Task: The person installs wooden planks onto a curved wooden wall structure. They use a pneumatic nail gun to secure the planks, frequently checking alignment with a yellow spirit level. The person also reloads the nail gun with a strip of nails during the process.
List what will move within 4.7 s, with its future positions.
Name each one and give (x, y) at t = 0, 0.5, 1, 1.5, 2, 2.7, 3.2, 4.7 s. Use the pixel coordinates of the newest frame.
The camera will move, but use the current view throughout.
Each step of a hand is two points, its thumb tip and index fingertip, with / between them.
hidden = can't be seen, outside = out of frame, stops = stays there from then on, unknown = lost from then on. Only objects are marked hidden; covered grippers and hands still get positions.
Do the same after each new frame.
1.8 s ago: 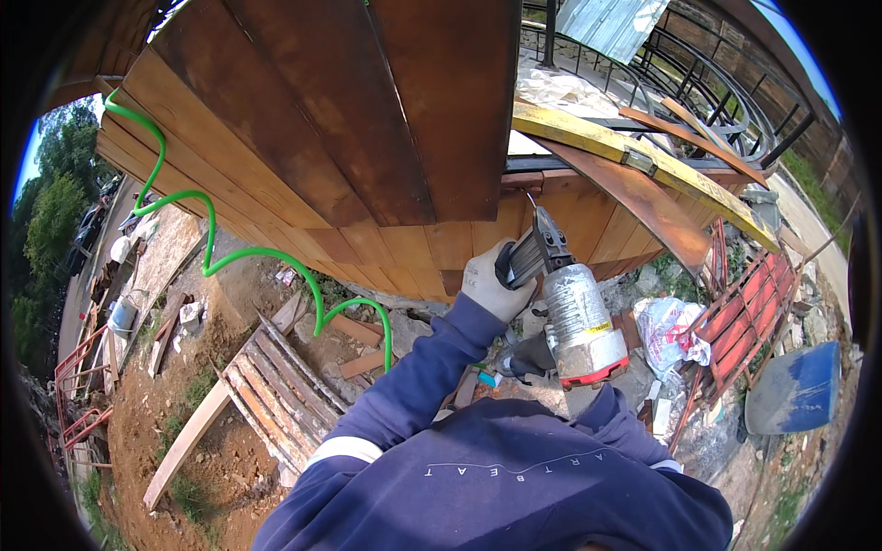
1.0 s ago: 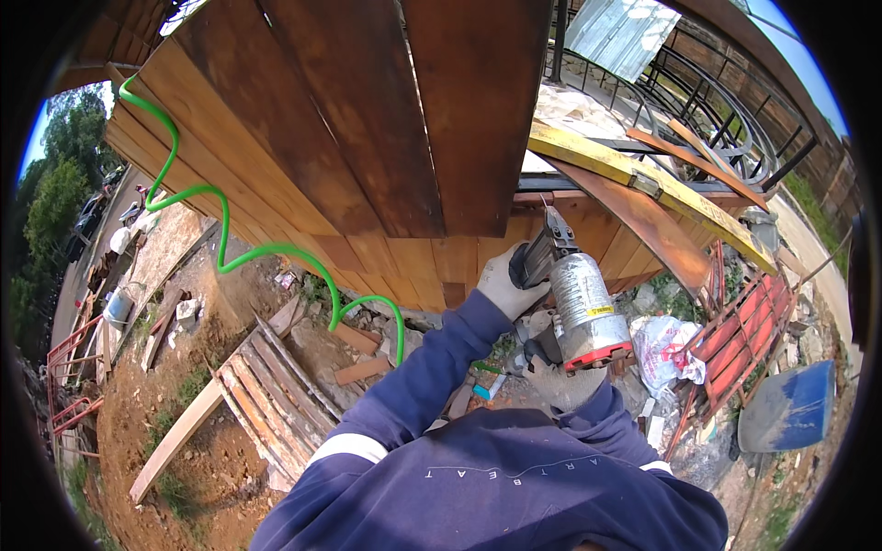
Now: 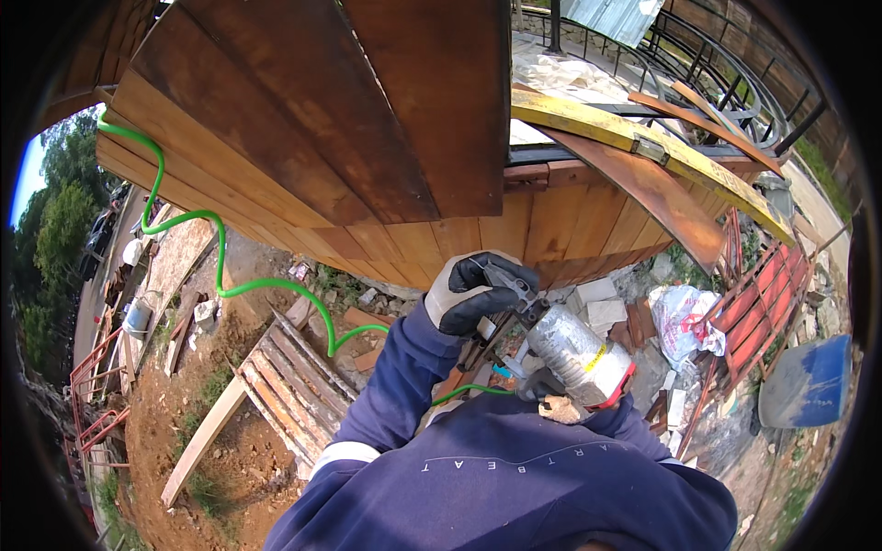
silver and red pneumatic nail gun: (557, 336) (547, 347) (549, 348) (567, 328) (601, 286) (602, 254) (601, 246) (573, 303)
left hand: (506, 302)/(520, 277) (500, 320)/(509, 289) (496, 316)/(513, 279) (426, 247)/(447, 239) (515, 283)/(521, 273) (534, 258)/(532, 269) (536, 253)/(536, 264) (507, 299)/(511, 297)
right hand: (536, 372)/(523, 335) (529, 373)/(520, 346) (529, 381)/(522, 351) (545, 362)/(536, 342) (591, 333)/(569, 324) (556, 329)/(563, 298) (548, 334)/(560, 293) (530, 367)/(528, 340)

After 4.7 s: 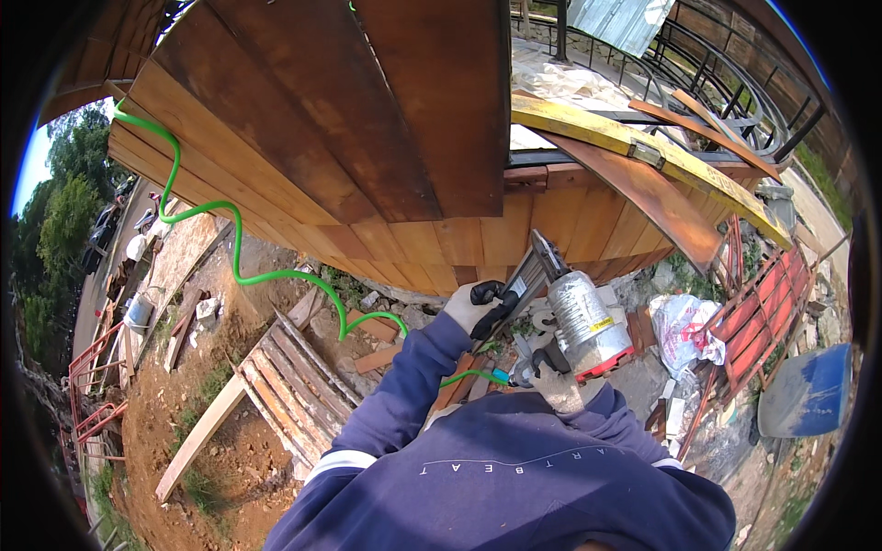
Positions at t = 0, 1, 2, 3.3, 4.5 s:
silver and red pneumatic nail gun: (572, 306) (585, 315) (586, 322) (564, 348) (545, 352)
left hand: (508, 301)/(512, 299) (506, 322)/(507, 319) (477, 264)/(488, 263) (503, 259)/(512, 246) (496, 295)/(503, 281)
right hand: (529, 368)/(527, 342) (577, 347)/(561, 332) (558, 353)/(551, 335) (539, 356)/(529, 349) (527, 381)/(520, 353)

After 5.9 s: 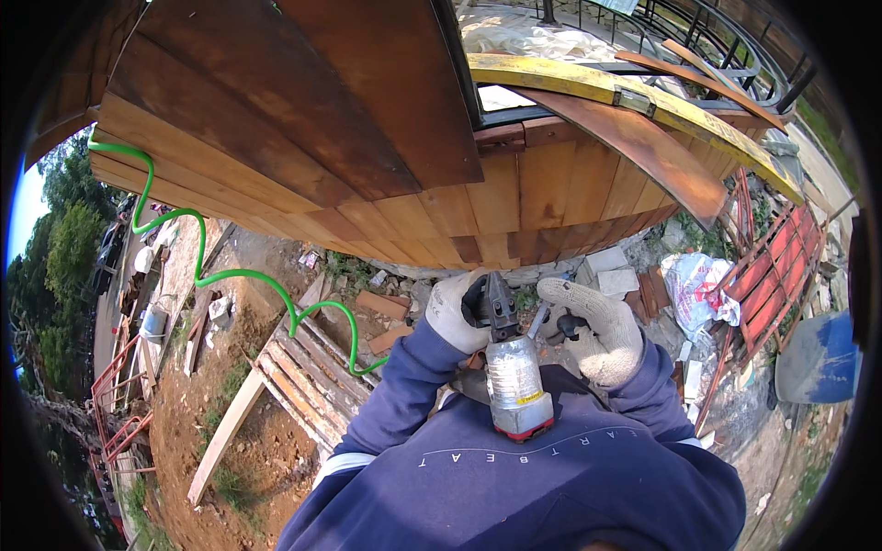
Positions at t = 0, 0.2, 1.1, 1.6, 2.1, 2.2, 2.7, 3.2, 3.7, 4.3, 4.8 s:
silver and red pneumatic nail gun: (511, 364) (511, 366) (508, 367) (506, 366) (510, 366) (508, 368) (507, 372) (511, 374) (505, 380) stops
left hand: (510, 319)/(500, 294) (510, 322)/(500, 293) (506, 323)/(496, 294) (503, 323)/(492, 291) (501, 329)/(500, 288) (495, 334)/(503, 286) (477, 292)/(502, 286) (491, 308)/(511, 294) stops
right hand: (577, 336)/(547, 295) (574, 333)/(550, 284) (546, 302)/(520, 283) (535, 337)/(520, 309) (545, 327)/(535, 299) (546, 323)/(537, 294) (555, 330)/(539, 293) (540, 330)/(530, 298) (537, 340)/(511, 317) (553, 338)/(518, 324) (525, 349)/(511, 316)

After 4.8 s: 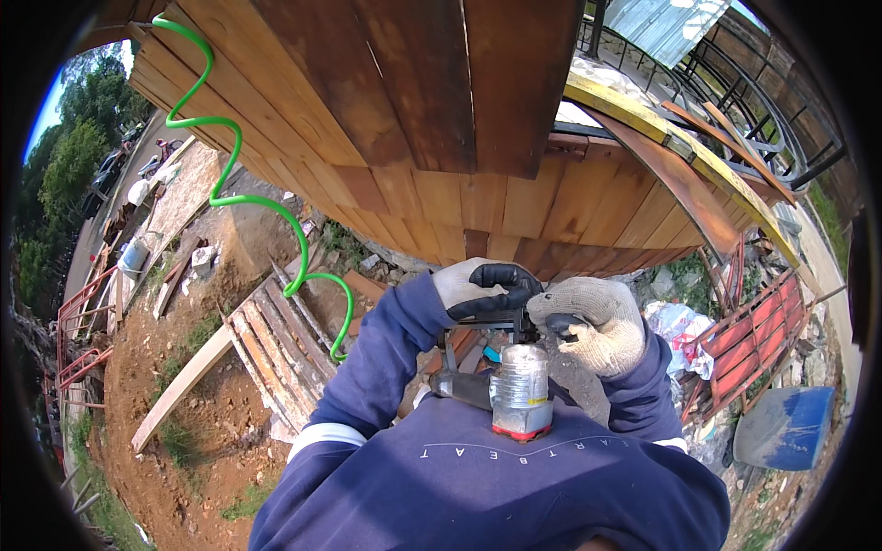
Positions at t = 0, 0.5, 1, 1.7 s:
right hand: (553, 337)/(543, 305) (564, 314)/(549, 291) (569, 326)/(550, 295) (570, 326)/(570, 292)

